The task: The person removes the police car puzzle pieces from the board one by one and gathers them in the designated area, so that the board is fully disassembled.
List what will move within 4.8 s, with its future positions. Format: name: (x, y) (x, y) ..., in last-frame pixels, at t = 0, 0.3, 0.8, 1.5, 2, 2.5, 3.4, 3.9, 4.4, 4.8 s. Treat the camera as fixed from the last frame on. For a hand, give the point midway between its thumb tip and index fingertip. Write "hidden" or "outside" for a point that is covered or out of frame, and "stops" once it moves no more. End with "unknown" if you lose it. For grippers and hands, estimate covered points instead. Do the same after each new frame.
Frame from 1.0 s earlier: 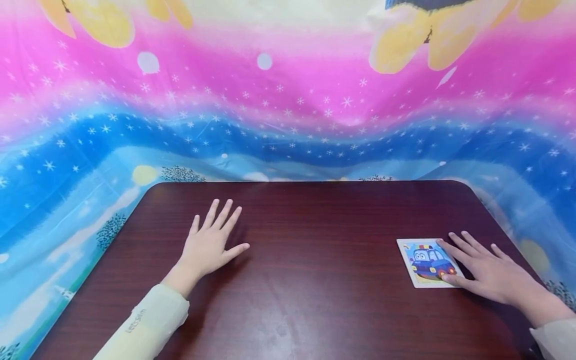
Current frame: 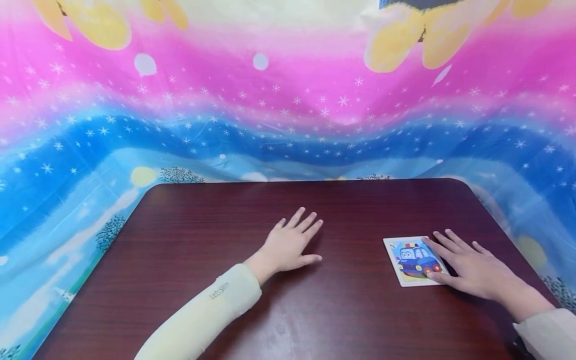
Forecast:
police car puzzle board: (416, 261) (411, 262) (405, 261) (394, 261) (385, 262) (373, 263) (346, 268) (333, 268) (319, 270) (308, 271)
blue corner puzzle piece with yellow spot: (397, 248) (392, 248) (386, 248) (377, 247) (369, 248) (357, 250) (333, 254) (320, 254) (306, 255) (295, 258)
puzzle piece with red siren light: (411, 247) (406, 247) (399, 247) (389, 246) (380, 247) (369, 249) (345, 253) (331, 253) (318, 255) (308, 257)
light blue corner puzzle piece: (423, 247) (418, 246) (411, 247) (400, 247) (393, 248) (383, 250) (357, 254) (343, 254) (331, 255) (320, 257)
left hand: (325, 240) (349, 248) (382, 262) (380, 266) (370, 266) unknown
right hand: (430, 256) (424, 256) (415, 256) (402, 256) (396, 259) (387, 266) (366, 273) (353, 273) (340, 275) (330, 277)

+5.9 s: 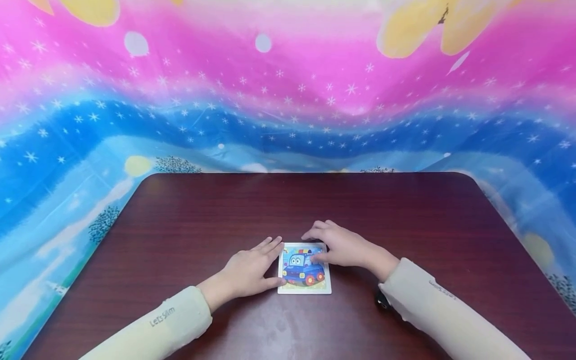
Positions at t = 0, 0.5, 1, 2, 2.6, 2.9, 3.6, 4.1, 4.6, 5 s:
blue corner puzzle piece with yellow spot: (291, 253) (291, 253) (291, 253) (290, 254) (290, 253) (291, 249) (302, 233) (322, 228) (338, 231) (344, 239)
right hand: (309, 251) (298, 256) (296, 256) (296, 251) (292, 249) (294, 244) (307, 229) (328, 223) (343, 227) (350, 234)

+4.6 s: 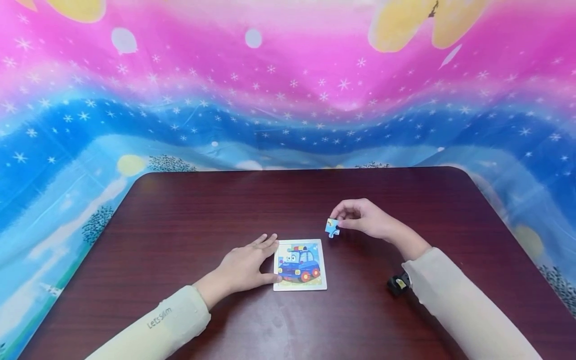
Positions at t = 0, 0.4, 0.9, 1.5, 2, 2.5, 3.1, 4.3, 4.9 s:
blue corner puzzle piece with yellow spot: (332, 227) (339, 235) (341, 243) (340, 244) (341, 248) stops
right hand: (338, 222) (344, 229) (345, 238) (345, 238) (345, 236) (322, 238) (300, 248) (297, 256) (298, 255)

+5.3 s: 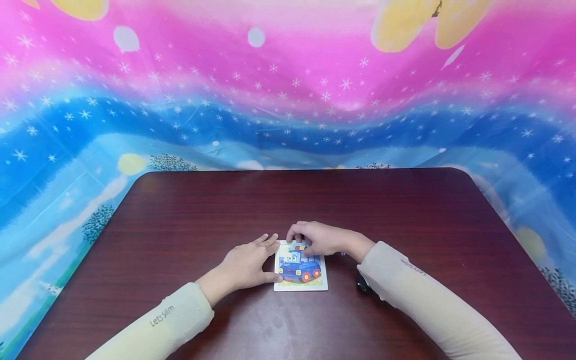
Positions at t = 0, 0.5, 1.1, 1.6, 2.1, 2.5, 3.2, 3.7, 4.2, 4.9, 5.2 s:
puzzle piece with red siren light: (299, 248) (299, 246) (301, 244) (309, 242) (317, 241) (327, 239) (348, 232) (359, 236) (363, 241) (364, 245) (365, 246)
right hand: (298, 250) (299, 247) (300, 242) (307, 240) (317, 238) (326, 236) (350, 228) (360, 231) (363, 238) stops

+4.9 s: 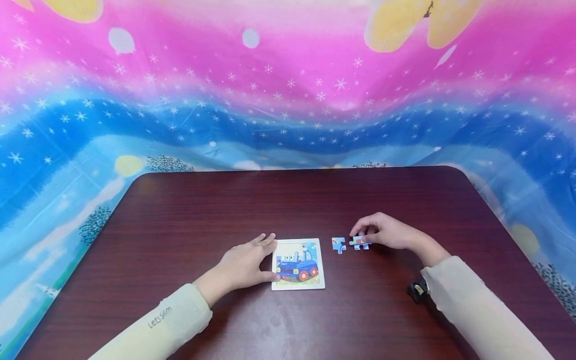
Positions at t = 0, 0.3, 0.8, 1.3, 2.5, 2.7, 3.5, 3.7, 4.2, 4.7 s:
light blue corner puzzle piece: (311, 249) (311, 249) (311, 249) (311, 249) (310, 248) (310, 248) (310, 248) (309, 248) (314, 246) (330, 241)
right hand: (362, 239) (362, 237) (345, 236) (315, 245) (309, 257) (309, 256) (309, 245) (308, 245) (313, 241) (329, 235)

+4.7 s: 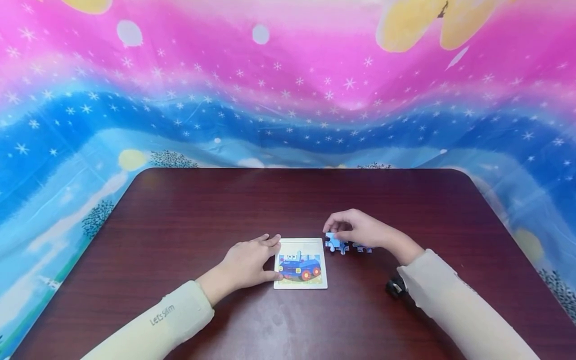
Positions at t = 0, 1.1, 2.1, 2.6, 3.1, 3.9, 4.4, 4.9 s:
light blue corner puzzle piece: (334, 241) (373, 240) (391, 239) (388, 245) stops
right hand: (333, 235) (373, 234) (392, 233) (389, 239) (387, 239) (365, 235) (330, 236) (304, 250)

